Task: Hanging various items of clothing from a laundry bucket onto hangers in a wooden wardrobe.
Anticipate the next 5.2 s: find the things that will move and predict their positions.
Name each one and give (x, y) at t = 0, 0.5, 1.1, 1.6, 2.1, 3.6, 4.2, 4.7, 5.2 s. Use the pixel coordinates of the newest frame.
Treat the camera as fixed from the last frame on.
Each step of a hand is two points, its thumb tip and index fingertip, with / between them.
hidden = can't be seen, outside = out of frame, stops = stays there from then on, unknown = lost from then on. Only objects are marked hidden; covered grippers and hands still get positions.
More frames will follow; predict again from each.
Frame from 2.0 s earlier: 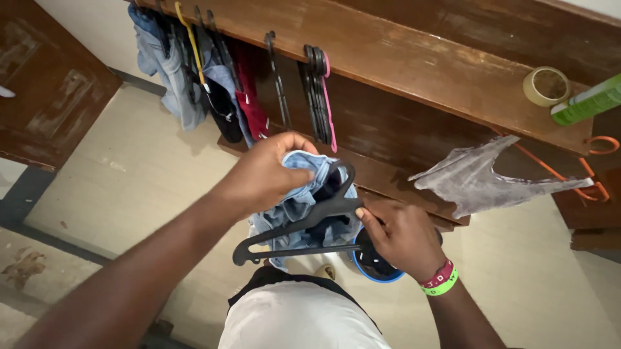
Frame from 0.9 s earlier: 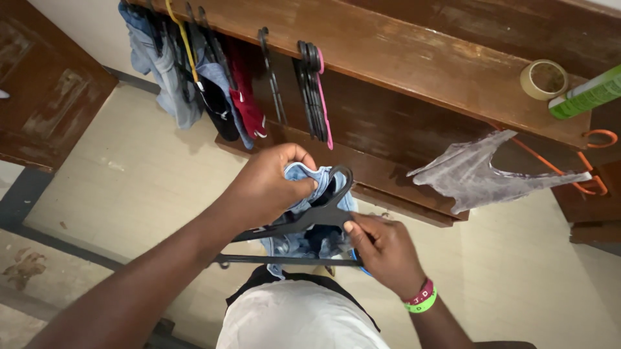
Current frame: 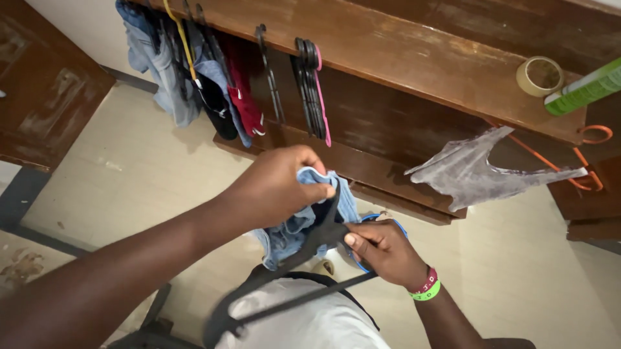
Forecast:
light blue jeans: (303, 221) (306, 226) (315, 208) (315, 209) (321, 192) (275, 199) (270, 204) (275, 194) (289, 210)
black plastic hanger: (325, 244) (385, 199) (367, 187) (347, 197) (360, 182) (336, 163) (318, 172) (295, 147) (279, 182)
left hand: (329, 192)/(320, 178) (332, 175)/(341, 177) (331, 157)/(329, 159) (309, 181)/(319, 153) (261, 185)/(265, 160) (198, 180)/(214, 157) (242, 205)/(217, 151) (245, 200)/(242, 189) (214, 226)/(213, 211)
right hand: (346, 235)/(348, 248) (362, 214)/(347, 223) (407, 198)/(438, 173) (365, 203)/(368, 199) (384, 183)/(392, 179) (363, 164)/(383, 151) (337, 178)/(347, 169) (330, 189)/(349, 183) (375, 138)/(370, 130)

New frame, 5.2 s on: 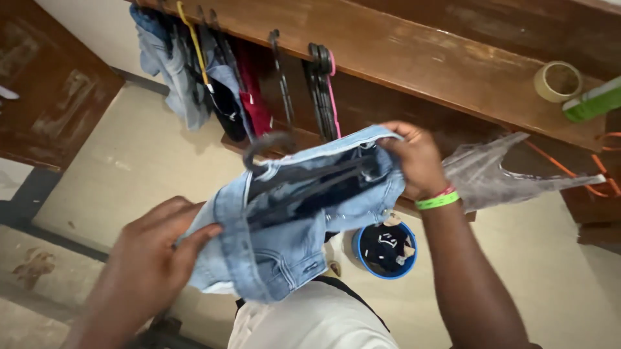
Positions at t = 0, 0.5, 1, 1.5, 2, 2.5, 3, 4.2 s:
light blue jeans: (291, 213) (298, 202) (260, 183) (268, 185) (279, 230) (332, 241) (338, 247) (359, 295)
black plastic hanger: (281, 184) (289, 187) (234, 145) (263, 175) (305, 197) (355, 234) (360, 259) (374, 299)
pair of black hangers: (283, 80) (283, 80) (283, 80) (283, 80) (283, 80) (289, 82) (319, 97) hidden
bunch of black and pink hangers: (324, 92) (324, 92) (324, 92) (324, 92) (324, 92) (324, 92) (331, 104) (397, 126)
left hand: (215, 231)/(215, 215) (204, 230)/(212, 218) (201, 200)/(196, 199) (228, 238)/(227, 219) (254, 161)/(254, 149) (304, 71)/(278, 45) (315, 88)/(315, 58) (418, 114)/(397, 88)
right hand: (380, 140)/(375, 132) (406, 113)/(406, 103) (332, 228)/(334, 196) (227, 230)/(238, 200) (292, 235)/(285, 221) (349, 271)/(341, 261) (365, 299)/(355, 277) (381, 346)/(383, 325)

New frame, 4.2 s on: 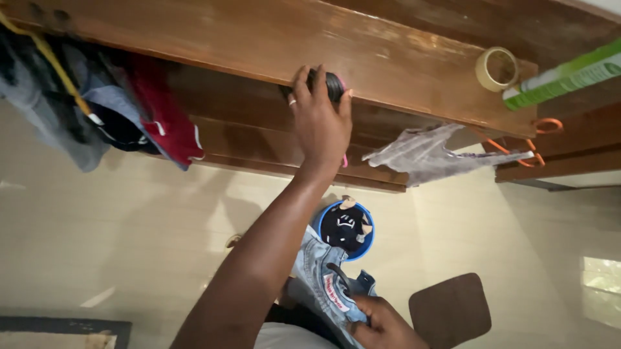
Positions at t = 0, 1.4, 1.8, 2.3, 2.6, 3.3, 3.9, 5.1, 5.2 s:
light blue jeans: (325, 281) (328, 282) (322, 257) (272, 165) (242, 135) (227, 126) (223, 127) (112, 154) (112, 154)
black plastic hanger: (340, 281) (341, 274) (331, 235) (253, 119) (201, 80) (161, 63) (166, 62) hidden hidden
bunch of black and pink hangers: (330, 111) (379, 128) (373, 128) stops
left hand: (350, 93)/(321, 66) (383, 106)/(364, 73) (291, 152)/(272, 134) (255, 176)/(244, 164) (228, 165)/(224, 157) (215, 165)/(208, 151) (217, 170)/(209, 157) (258, 242)/(255, 234) (259, 244)/(256, 234)
right hand: (353, 326)/(352, 303) (350, 318)/(335, 303) (330, 272)/(322, 253) (258, 162)/(258, 163) (213, 120)/(225, 120) (181, 102)/(188, 102) (175, 113)/(186, 100) (269, 259)/(272, 249) (268, 260)/(272, 250)

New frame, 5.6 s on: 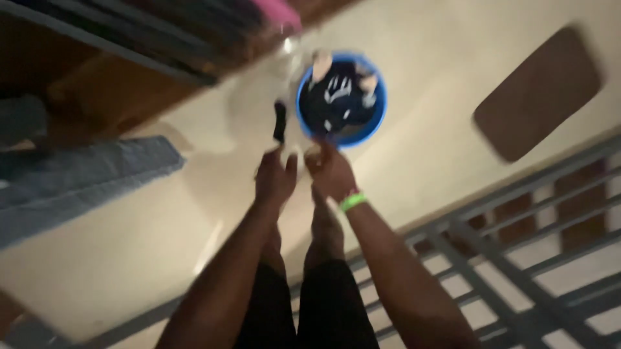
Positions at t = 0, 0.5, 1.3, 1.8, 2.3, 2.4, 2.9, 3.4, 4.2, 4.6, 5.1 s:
black sock: (279, 121) (280, 92) (273, 102) hidden hidden hidden hidden hidden hidden hidden hidden
beige sock: (321, 66) (321, 66) (321, 66) (317, 88) (342, 99) (342, 99) (342, 99) (351, 105) (383, 130) (403, 134) (403, 134)
black and white garment: (323, 109) (323, 109) (323, 109) (323, 109) (323, 109) (323, 109) (323, 109) (331, 93) (366, 120) (367, 146) (377, 171)
left hand: (294, 156)/(280, 147) (293, 117)/(285, 108) (281, 115)/(285, 111) (312, 122)/(305, 106) (334, 115)/(327, 100) (335, 116)/(331, 97) (329, 103)/(324, 87) (340, 122)/(336, 115) (337, 154)/(330, 128) (358, 224)/(366, 206) (330, 192)/(330, 174)
right hand: (310, 161)/(311, 152) (335, 122)/(340, 108) (334, 104)/(341, 85) (330, 123)/(328, 123) (352, 79)/(351, 66) (353, 85)/(351, 75) (358, 128)/(357, 119) (353, 107)/(355, 103) (364, 138)/(381, 130) (374, 144)/(360, 131) (395, 184)/(390, 166)

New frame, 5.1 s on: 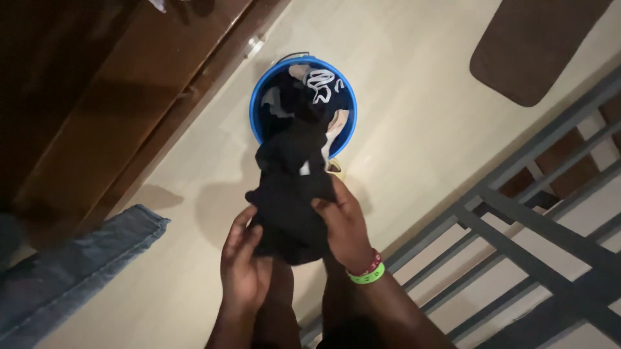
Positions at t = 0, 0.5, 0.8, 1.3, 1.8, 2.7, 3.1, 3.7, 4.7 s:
black and white garment: (291, 194) (391, 170) outside outside hidden hidden hidden hidden (186, 310)
left hand: (257, 231)/(256, 209) (289, 185)/(295, 160) (305, 194)/(313, 168) (301, 177)/(311, 161) (288, 208)/(307, 186) outside outside unknown
right hand: (316, 200)/(306, 181) (300, 245)/(306, 221) outside outside outside outside outside outside outside

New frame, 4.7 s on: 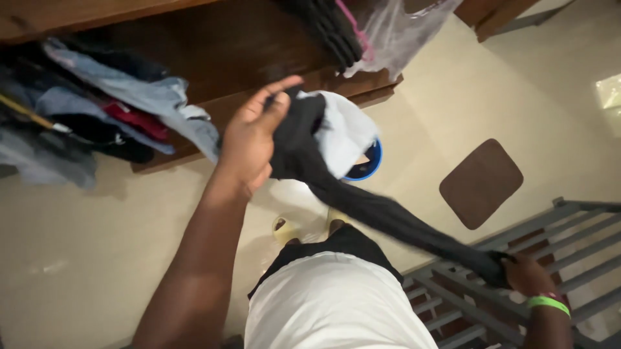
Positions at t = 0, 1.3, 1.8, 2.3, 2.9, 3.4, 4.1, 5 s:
black and white garment: (325, 160) (397, 166) (418, 174) (430, 170) (366, 196) (410, 188) (402, 161) (415, 169)
left hand: (282, 94)/(296, 79) (323, 187)/(323, 167) (304, 174)/(296, 156) (287, 165)/(276, 131) (463, 268)/(462, 224) (356, 203)/(360, 191) (434, 165)/(437, 179) (399, 171)/(416, 114)
right hand: (502, 264)/(502, 264) (461, 162)/(419, 140) (508, 159)/(473, 140) (558, 137)/(530, 131) (421, 189)/(395, 172) (467, 158)/(436, 156) (410, 214)/(443, 139) (425, 154)/(411, 129)

